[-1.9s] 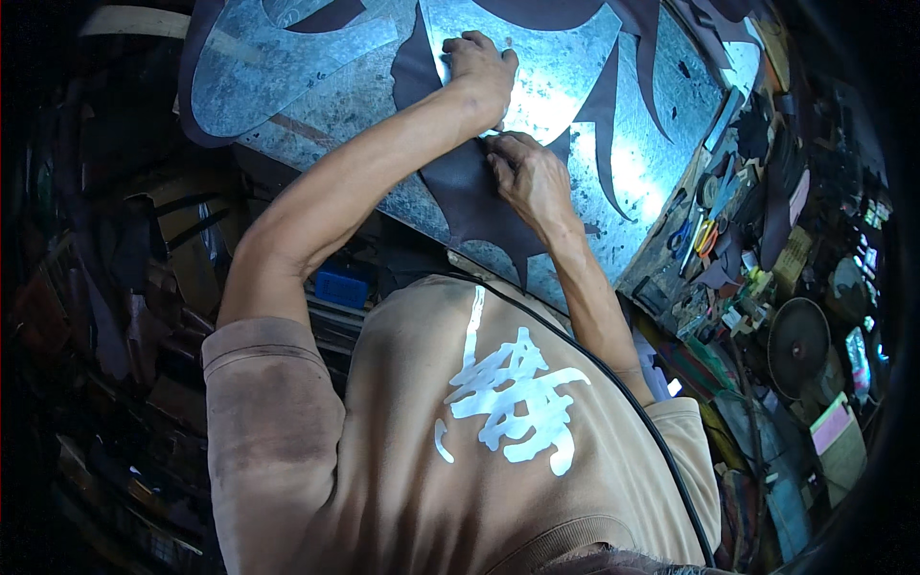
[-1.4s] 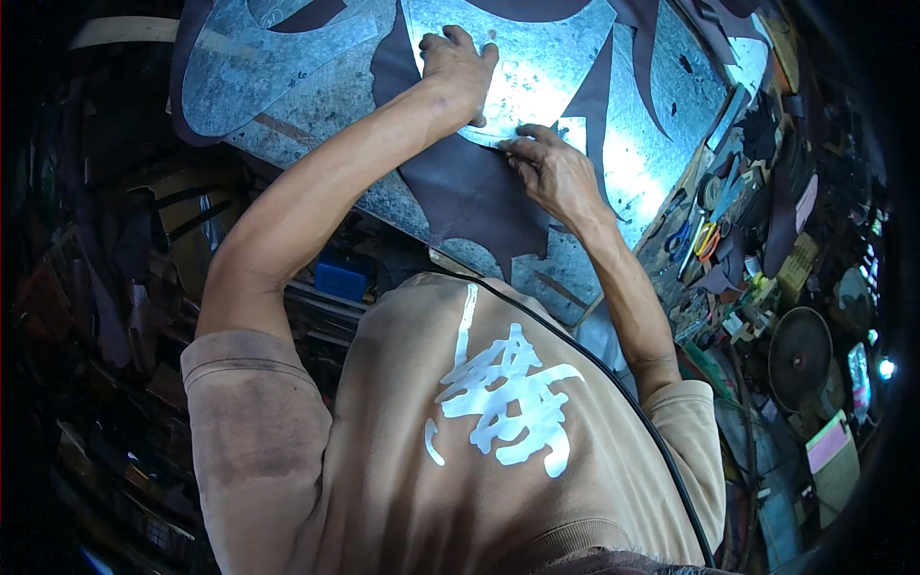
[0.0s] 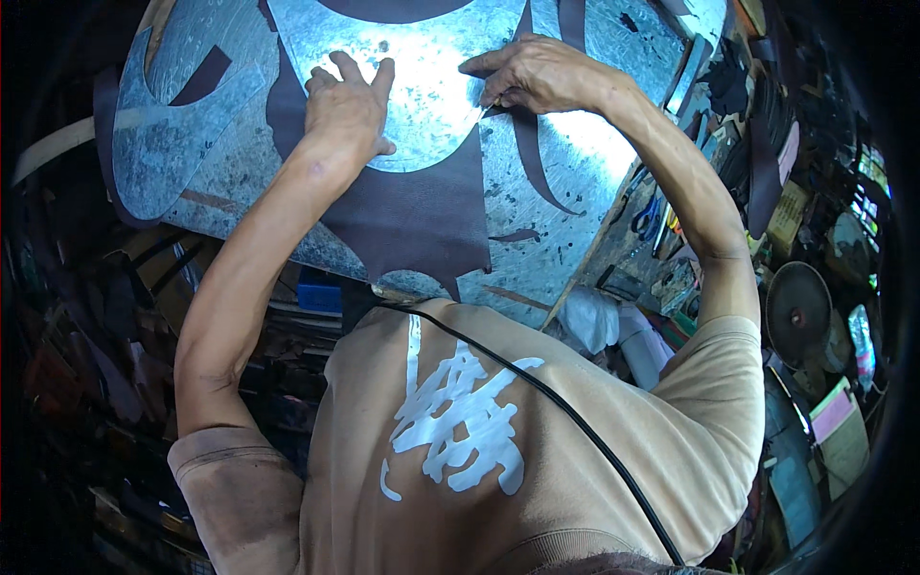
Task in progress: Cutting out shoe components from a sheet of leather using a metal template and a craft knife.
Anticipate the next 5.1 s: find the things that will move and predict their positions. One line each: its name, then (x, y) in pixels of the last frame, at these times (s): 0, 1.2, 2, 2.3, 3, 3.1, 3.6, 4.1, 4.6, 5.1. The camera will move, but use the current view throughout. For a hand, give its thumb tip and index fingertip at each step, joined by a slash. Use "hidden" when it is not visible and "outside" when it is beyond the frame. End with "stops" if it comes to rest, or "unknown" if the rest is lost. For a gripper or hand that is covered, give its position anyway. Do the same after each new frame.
craft knife: (490, 105) (519, 334) (502, 195) (492, 183) (488, 205) (473, 186) (434, 216) (462, 228) (393, 2) outside
wide jagged leather offcut: (414, 218) (435, 263) (356, 264) (235, 303) (55, 298) hidden hidden hidden hidden hidden
left hand: (376, 138)/(382, 58) (409, 124)/(411, 43) (278, 334)/(286, 306) (193, 315)/(195, 277) (91, 267)/(87, 278) (144, 239)/(139, 247) (98, 194)/(98, 176) (343, 34)/(324, 1) (342, 50)/(305, 16) (349, 51)/(308, 1)
right hand: (504, 93)/(490, 91) (494, 321)/(499, 336) (456, 195)/(462, 172) (481, 139)/(481, 142) (483, 154)/(478, 156) (456, 127)/(450, 128) (425, 166)/(431, 164) (470, 176)/(466, 174) (392, 8)/outside outside

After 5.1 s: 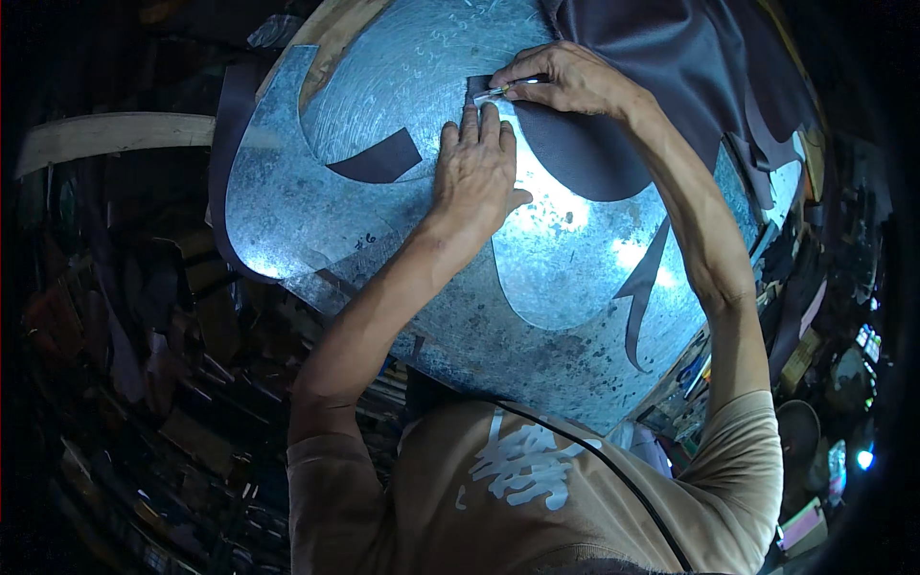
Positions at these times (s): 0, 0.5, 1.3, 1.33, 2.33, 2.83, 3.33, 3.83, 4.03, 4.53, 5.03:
craft knife: (506, 89) (500, 92) (498, 89) (500, 90) (537, 78) (533, 88) (528, 98) (523, 108) (519, 106) (516, 106) (538, 158)
left hand: (523, 193)/(501, 121) (522, 193)/(502, 123) (522, 194)/(503, 125) (523, 194)/(504, 126) (522, 202)/(495, 130) (496, 213)/(498, 117) (476, 234)/(499, 125) (495, 230)/(505, 134) (492, 225)/(502, 129) stops
right hand: (510, 91)/(496, 79) (508, 92)/(495, 82) (508, 84)/(498, 77) (510, 84)/(499, 76) (544, 78)/(534, 71) (537, 93)/(541, 93) (535, 99)/(546, 106) (528, 113)/(523, 103) (524, 116)/(527, 108) (518, 113)/(520, 100) (539, 167)/(545, 152)

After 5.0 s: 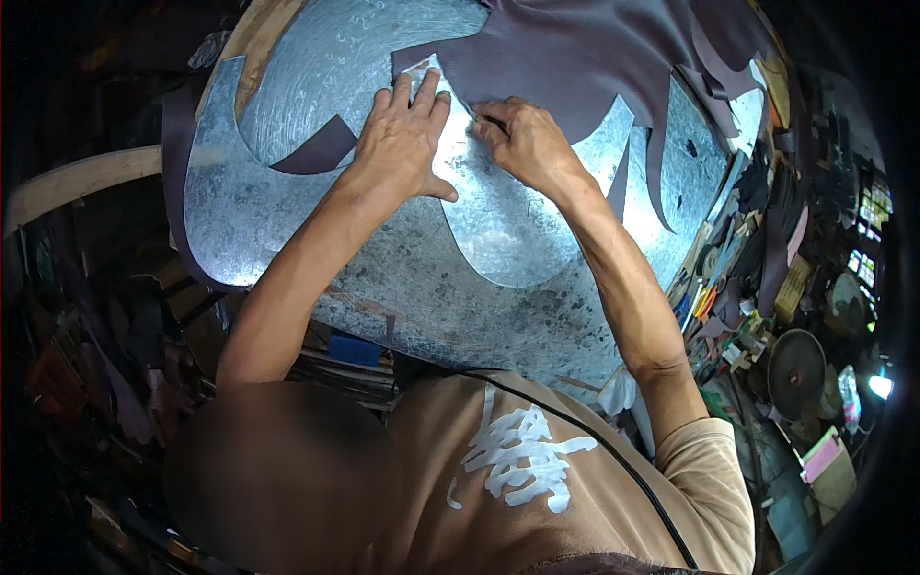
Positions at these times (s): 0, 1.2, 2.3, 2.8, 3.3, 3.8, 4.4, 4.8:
craft knife: (479, 118) (542, 152) (611, 104) (624, 86) (638, 83) (623, 111) (621, 112) (637, 138)
left hand: (443, 190)/(441, 94) (487, 244)/(510, 161) (477, 248)/(507, 165) (478, 249)/(510, 166) (482, 241)/(511, 165) (570, 167)/(598, 114) stops
right hand: (481, 127)/(486, 112) (549, 159)/(541, 146) (628, 104)/(622, 103) (631, 88)/(619, 89) (648, 88)/(641, 87) (628, 116)/(623, 103) (627, 117)/(622, 104) (647, 155)/(642, 137)

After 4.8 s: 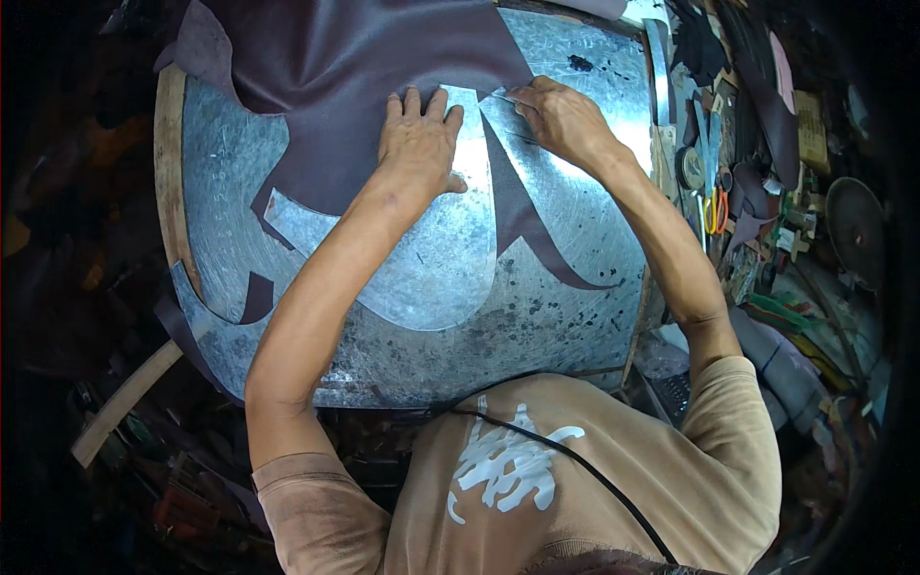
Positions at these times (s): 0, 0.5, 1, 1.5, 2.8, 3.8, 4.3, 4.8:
craft knife: (509, 99) (492, 110) (488, 109) (487, 123) (509, 302) (502, 178) (716, 258) (502, 311)
thin pointed leather offcut: (516, 216) (516, 216) (516, 216) (516, 216) (516, 216) (493, 175) hidden hidden
left hand: (457, 182)/(455, 105) (464, 174)/(460, 101) (467, 176)/(466, 103) (466, 175)/(469, 103) (479, 225)/(472, 145) (457, 235)/(441, 194) (384, 333)/(354, 306) (449, 292)/(420, 236)
right hand: (529, 109)/(516, 93) (496, 122)/(499, 100) (493, 122)/(495, 101) (488, 120)/(489, 113) (501, 265)/(506, 252) (503, 199)/(503, 190) (744, 231)/(732, 230) (504, 278)/(498, 275)

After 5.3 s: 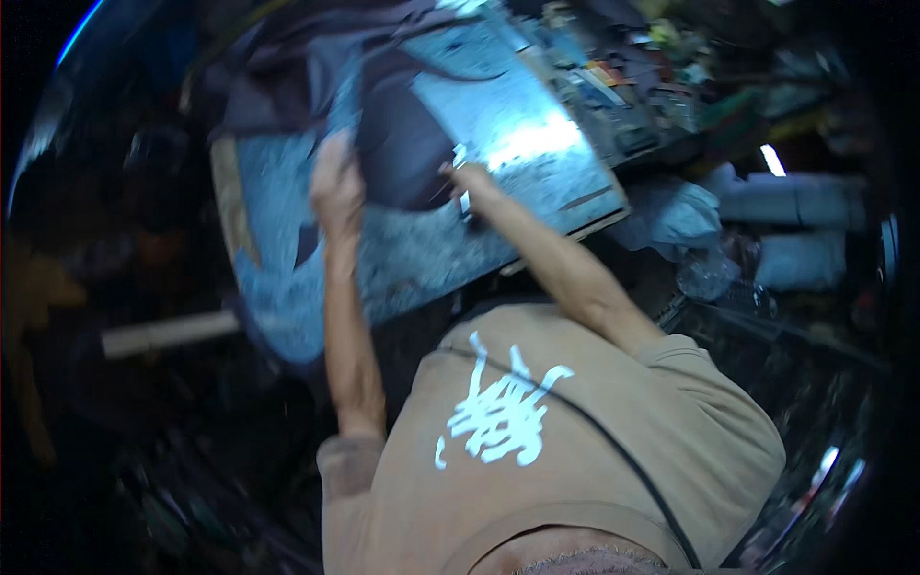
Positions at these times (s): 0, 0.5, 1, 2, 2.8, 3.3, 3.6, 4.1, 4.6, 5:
craft knife: (463, 190) (617, 161) outside (642, 53) (505, 155) (506, 175) (542, 165) (470, 89) (434, 70) (449, 21)
U-shaped metal template: (344, 115) (398, 154) (428, 157) (428, 157) (428, 157) (443, 161) (465, 167) (494, 189) stops
large dark brown leather sheet: (302, 72) (302, 72) (302, 72) (302, 72) (312, 101) (318, 96) (311, 147) (334, 138) (343, 139) (341, 144)
U-shaped leather shoe piece: (402, 151) (567, 163) outside (591, 12) hidden hidden hidden hidden hidden hidden
left hand: (352, 152)/(343, 135) (417, 176)/(420, 150) (462, 203)/(452, 184) (464, 214)/(453, 194) (317, 168)/(291, 169) (344, 193)/(343, 205) (396, 267)/(382, 286) (260, 175)/(247, 181) (267, 134)/(251, 146) (267, 118)/(263, 125)
right hand: (437, 168)/(449, 179) (596, 127)/(597, 131) outside (633, 37)/(632, 41) (495, 156)/(503, 127) (487, 191)/(490, 158) (524, 169)/(532, 149) (442, 70)/(441, 70) (393, 72)/(397, 76) (432, 32)/(450, 16)

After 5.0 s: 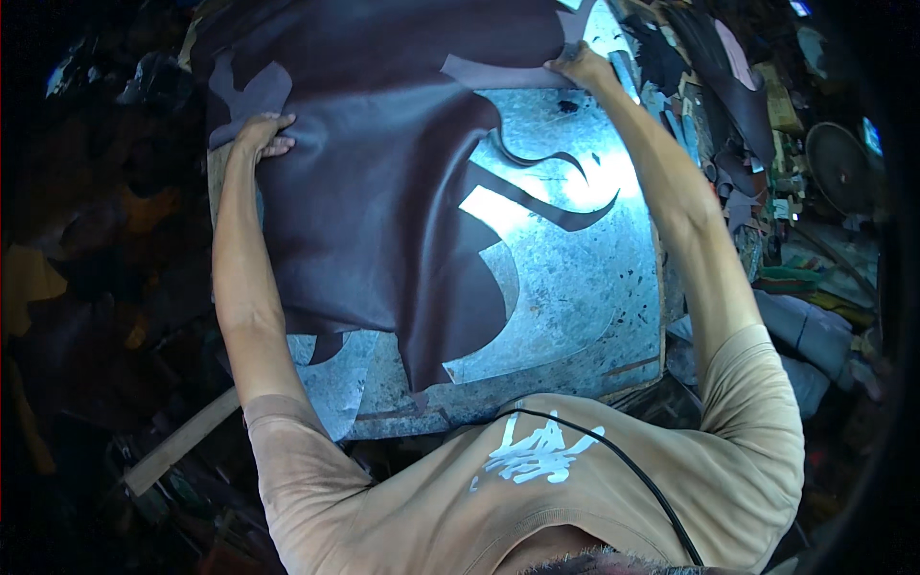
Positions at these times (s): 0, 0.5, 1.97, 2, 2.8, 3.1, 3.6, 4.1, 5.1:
craft knife: (575, 52) hidden hidden hidden hidden (638, 375) (616, 404) (608, 420) (593, 355)
U-shaped metal template: (556, 309) (556, 309) (556, 309) (556, 309) (556, 309) (556, 309) (556, 309) (619, 361) (582, 290)
large dark brown leather sheet: (381, 144) (360, 168) (388, 164) (387, 160) (353, 273) (357, 275) (357, 275) (357, 275) (359, 154)
left hand: (292, 113)/(285, 118) (267, 94)/(233, 94) (228, 281)/(230, 291) (229, 278)/(234, 287) (327, 434)/(340, 439) (352, 422)/(350, 421) (535, 411)/(543, 374) (511, 402)/(508, 385) (301, 434)/(296, 422)
right hand: (549, 59)/(577, 43) (565, 23)/(570, 23) (611, 371)/(608, 379) (612, 371)/(609, 380) (609, 375)/(605, 385) (625, 369)/(633, 360) (613, 390)/(627, 372) (620, 397)/(623, 395) (603, 322)/(606, 320)

